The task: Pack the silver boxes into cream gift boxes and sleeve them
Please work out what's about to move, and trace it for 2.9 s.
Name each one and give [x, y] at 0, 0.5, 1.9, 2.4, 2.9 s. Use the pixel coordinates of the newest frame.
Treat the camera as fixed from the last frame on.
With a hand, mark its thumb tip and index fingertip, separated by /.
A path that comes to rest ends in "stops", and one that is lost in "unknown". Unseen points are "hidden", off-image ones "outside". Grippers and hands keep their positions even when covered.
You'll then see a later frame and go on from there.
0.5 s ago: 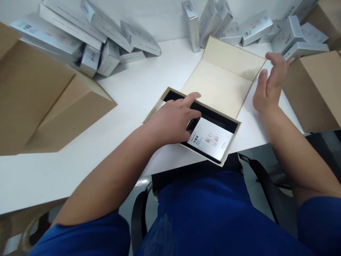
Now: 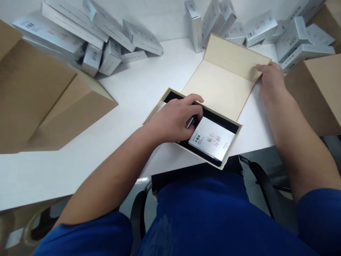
cream gift box with hinged lid: [209, 105] [209, 105] [191, 110] [202, 105] [193, 116]
left hand: [191, 125]/[198, 121] [194, 121]/[202, 123] [129, 88]/[159, 84] unknown
right hand: [251, 66]/[256, 60] [250, 65]/[253, 58] [261, 136]/[239, 76] [224, 130]/[237, 82] [232, 130]/[231, 85]

